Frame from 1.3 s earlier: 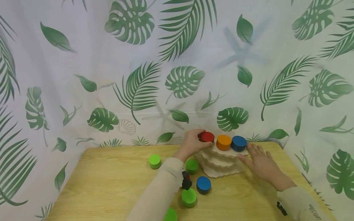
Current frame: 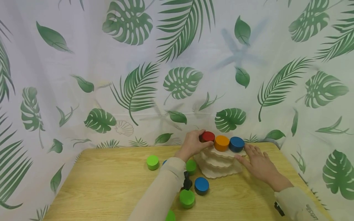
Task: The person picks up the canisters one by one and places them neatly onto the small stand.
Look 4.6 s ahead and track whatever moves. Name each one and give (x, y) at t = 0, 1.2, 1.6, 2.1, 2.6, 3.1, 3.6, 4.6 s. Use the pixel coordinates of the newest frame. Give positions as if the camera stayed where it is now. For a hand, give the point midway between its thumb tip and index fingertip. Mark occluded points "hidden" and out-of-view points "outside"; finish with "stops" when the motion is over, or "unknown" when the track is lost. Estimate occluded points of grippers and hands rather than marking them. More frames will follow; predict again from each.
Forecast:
left hand: (212, 134) (201, 139) (189, 144) (172, 148) (165, 152) (160, 155) stops

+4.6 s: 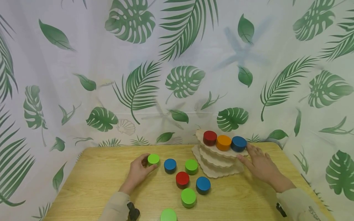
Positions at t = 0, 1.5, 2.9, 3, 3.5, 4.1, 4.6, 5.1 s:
green round canister: (153, 161) (180, 138) (195, 132) (196, 132) (198, 131) (200, 131) stops
left hand: (161, 155) (186, 135) (199, 129) (199, 129) (202, 129) (204, 128) stops

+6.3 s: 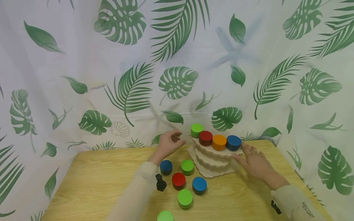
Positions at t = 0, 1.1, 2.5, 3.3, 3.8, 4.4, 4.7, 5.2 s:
blue round canister: (166, 167) (166, 167) (166, 167) (166, 167) (167, 167) (180, 161) (189, 161) (200, 161)
left hand: (189, 134) (169, 154) (171, 161) (172, 162) (173, 161) (185, 156) (193, 156) (203, 157)

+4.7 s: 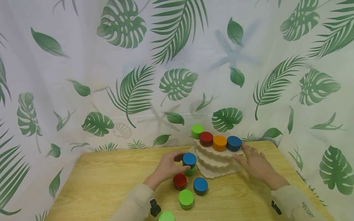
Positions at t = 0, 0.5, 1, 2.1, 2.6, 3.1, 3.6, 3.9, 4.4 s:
blue round canister: (189, 161) (200, 161) (206, 163) (216, 162) (219, 161) stops
left hand: (193, 156) (204, 158) (210, 160) (217, 157) (218, 159) (219, 159) (218, 157) (214, 157) (199, 156)

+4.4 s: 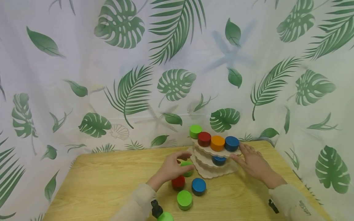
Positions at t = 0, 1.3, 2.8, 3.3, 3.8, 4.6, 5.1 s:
red round canister: (178, 183) (178, 183) (177, 181) (175, 181) (176, 181) (175, 179) (176, 174)
left hand: (197, 156) (183, 169) (184, 175) (183, 175) (184, 175) (183, 173) (185, 168)

